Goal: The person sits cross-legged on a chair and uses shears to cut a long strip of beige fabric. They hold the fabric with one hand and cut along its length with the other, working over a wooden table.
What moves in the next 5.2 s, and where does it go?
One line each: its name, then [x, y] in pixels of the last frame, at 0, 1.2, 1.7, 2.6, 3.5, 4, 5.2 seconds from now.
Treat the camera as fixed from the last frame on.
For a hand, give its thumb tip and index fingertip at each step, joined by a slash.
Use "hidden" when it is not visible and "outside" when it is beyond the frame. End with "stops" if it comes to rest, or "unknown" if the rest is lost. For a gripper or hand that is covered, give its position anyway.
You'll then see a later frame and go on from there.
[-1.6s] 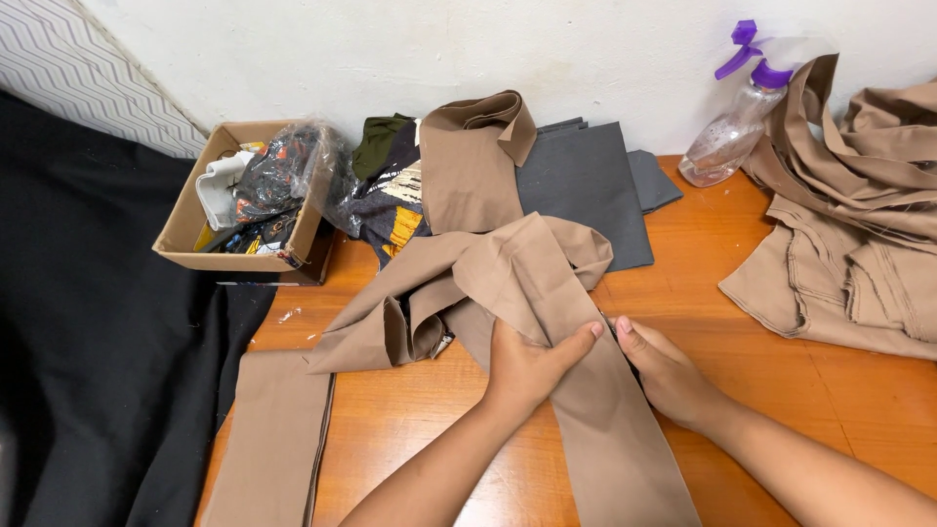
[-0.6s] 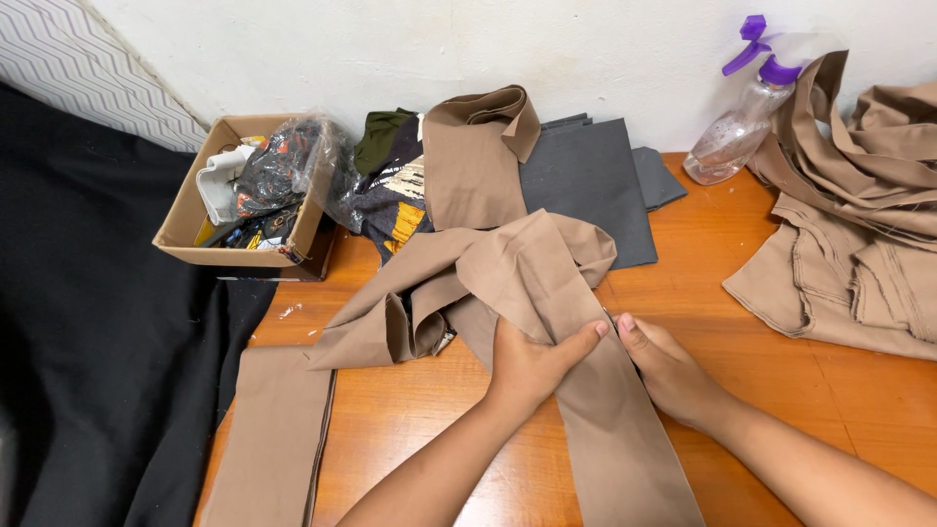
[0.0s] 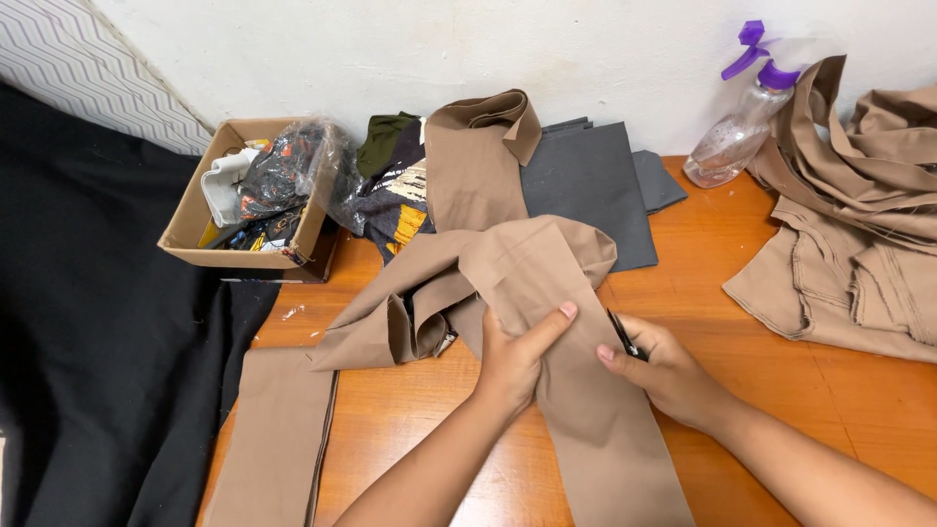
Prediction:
long beige fabric strip: [539, 278] [555, 288] [557, 289] [555, 290] [543, 295] [542, 288] [473, 229]
black thread snips: [630, 343] [636, 347] [636, 346] [632, 333] [639, 387] [650, 378] [633, 362]
left hand: [587, 308]/[551, 267] [620, 339]/[573, 285] [619, 340]/[575, 287] [619, 342]/[575, 289] [550, 301]/[459, 232] [552, 306]/[495, 240] [437, 204]/[406, 252]
right hand: [596, 343]/[566, 320] [637, 319]/[589, 322] [638, 314]/[589, 328] [634, 316]/[580, 314] [607, 418]/[644, 407] [603, 395]/[631, 403] [601, 374]/[629, 368]

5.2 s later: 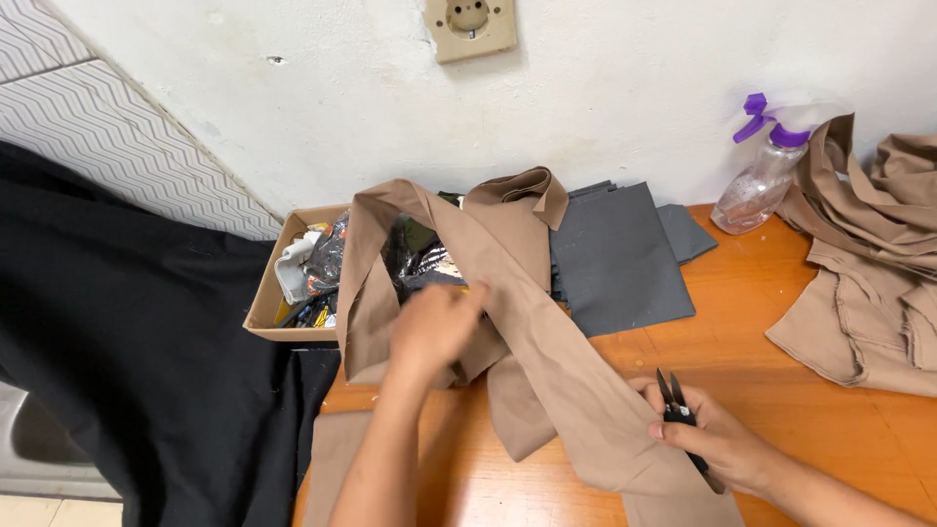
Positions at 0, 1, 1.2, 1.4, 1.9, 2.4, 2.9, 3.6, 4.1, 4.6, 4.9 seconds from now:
long beige fabric strip: [515, 300] [521, 326] [524, 333] [526, 319] [535, 316] [537, 316] [541, 321] [544, 324] stops
black thread snips: [679, 417] [673, 425] [671, 407] [682, 399] [675, 400] [673, 401] [670, 397] [672, 413] [681, 427] [681, 429] [674, 411]
left hand: [482, 284]/[458, 328] [553, 389]/[561, 365] [530, 372]/[555, 363] [584, 359]/[576, 321] [600, 357]/[589, 316] [583, 337]/[592, 338] [625, 387]/[620, 372] [632, 385]/[623, 376] [630, 382]/[628, 374] [632, 383]/[623, 380] [623, 376]/[615, 376]
right hand: [649, 430]/[676, 422] [638, 439]/[663, 431] [631, 419]/[655, 419] [643, 405]/[676, 410] [639, 409]/[665, 408] [640, 412]/[665, 411] [634, 407]/[653, 413] [663, 374]/[616, 404] [656, 373]/[629, 426] [654, 372]/[625, 417] [662, 366]/[626, 403]

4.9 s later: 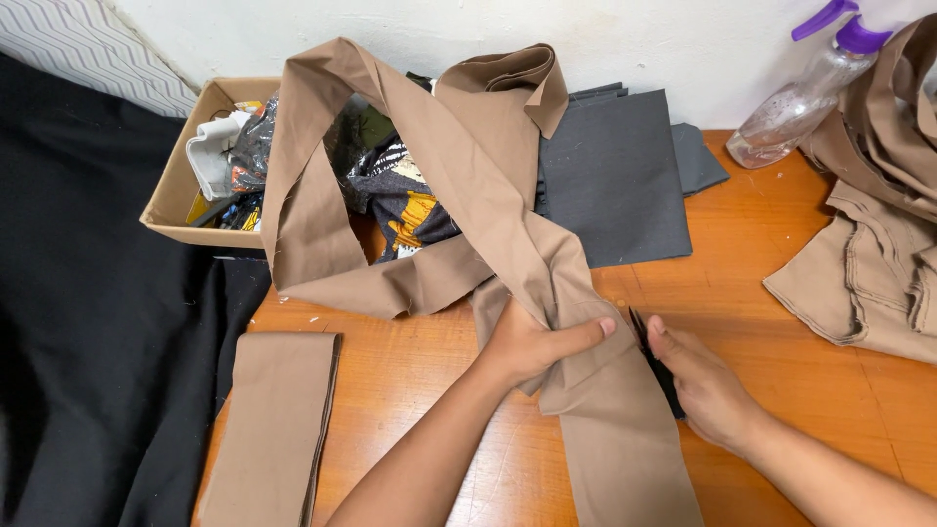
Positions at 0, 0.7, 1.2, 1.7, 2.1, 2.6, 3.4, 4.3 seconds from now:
black thread snips: [657, 366] [655, 351] [665, 344] [666, 353] [655, 375] stops
left hand: [609, 325]/[600, 324] [568, 272]/[564, 260] [616, 330]/[595, 322] [615, 335]/[603, 319] [618, 337]/[605, 318] [622, 338]/[607, 313] [623, 339]/[604, 321] [622, 337]/[602, 314]
right hand: [652, 316]/[602, 352] [611, 361]/[633, 359] [629, 335]/[633, 340] [679, 304]/[627, 332] [643, 328]/[642, 387] [647, 327]/[614, 382] [645, 323]/[592, 362] [645, 322]/[599, 369]

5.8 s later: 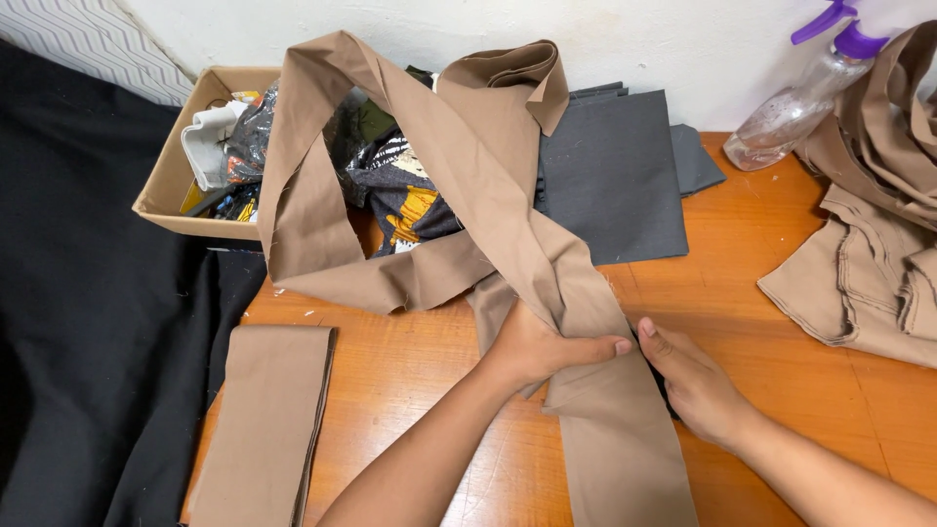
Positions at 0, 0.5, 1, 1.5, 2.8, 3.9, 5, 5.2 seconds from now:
left hand: [627, 344]/[602, 318] [627, 341]/[602, 321] [627, 341]/[607, 320] [631, 344]/[611, 322] [635, 350]/[625, 326] [624, 317]/[614, 304] [624, 318]/[610, 311] [624, 318]/[611, 314]
right hand: [646, 318]/[595, 363] [642, 315]/[618, 375] [642, 314]/[612, 373] [645, 313]/[623, 372] [647, 310]/[596, 357] [655, 310]/[607, 358] [652, 305]/[592, 338] [649, 306]/[592, 340]

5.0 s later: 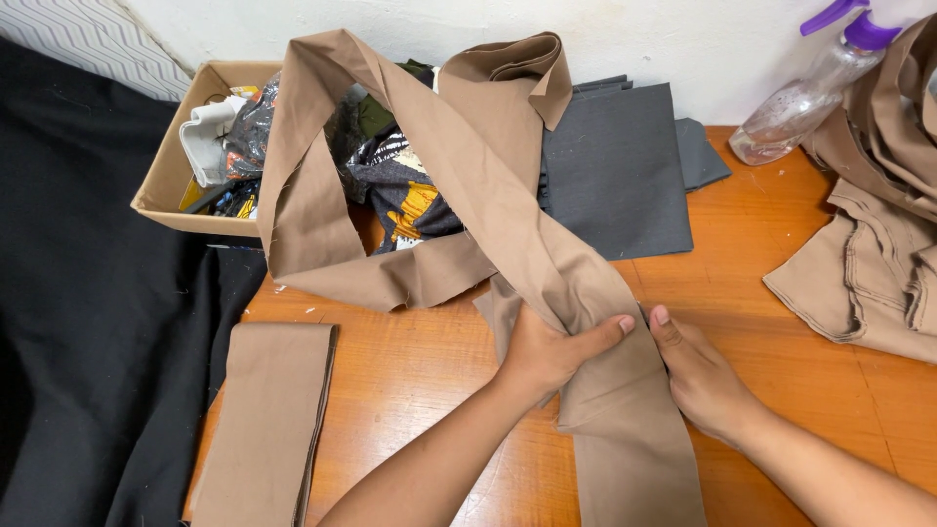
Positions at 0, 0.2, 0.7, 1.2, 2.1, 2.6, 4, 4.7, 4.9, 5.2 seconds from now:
black thread snips: [663, 362] [663, 360] [665, 358] [663, 358] [655, 344] [664, 359] [666, 373] stops
left hand: [629, 316]/[614, 309] [628, 316]/[615, 312] [634, 322]/[623, 313] [635, 323]/[625, 316] [567, 266]/[589, 236] [621, 312]/[604, 286] [620, 317]/[603, 308] [621, 316]/[603, 315] [622, 316]/[604, 317] [619, 314]/[600, 306]
right hand: [657, 303]/[595, 336] [653, 303]/[596, 338] [657, 301]/[591, 330] [653, 300]/[588, 327] [614, 353]/[644, 359] [680, 311]/[615, 321] [659, 315]/[618, 361] [656, 309]/[602, 350] [659, 309]/[595, 331] [661, 312]/[618, 359]

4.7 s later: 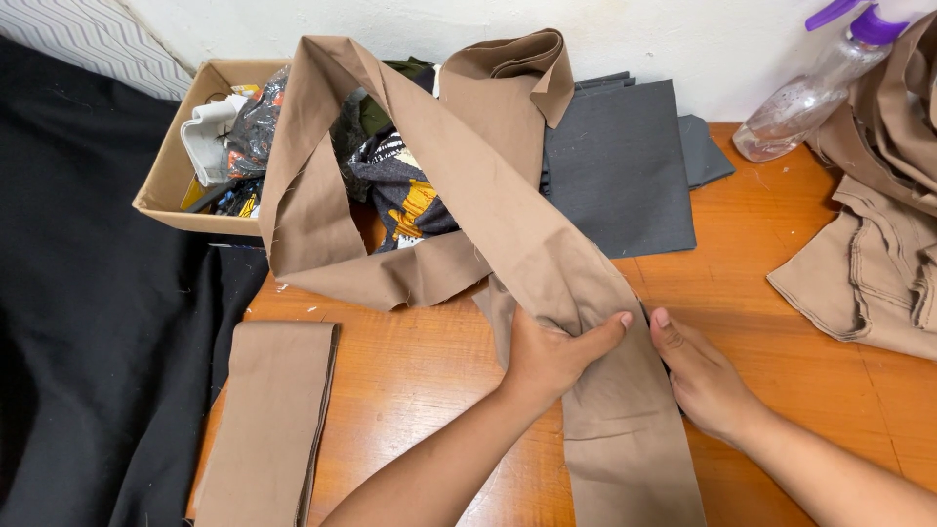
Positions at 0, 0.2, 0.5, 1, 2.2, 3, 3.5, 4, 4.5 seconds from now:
right hand: [659, 307]/[604, 348] [662, 307]/[598, 329] [664, 310]/[620, 357] [661, 310]/[600, 343] [659, 310]/[607, 346] [659, 303]/[591, 333] [661, 306]/[602, 343] [656, 304]/[590, 327] [661, 304]/[600, 318]

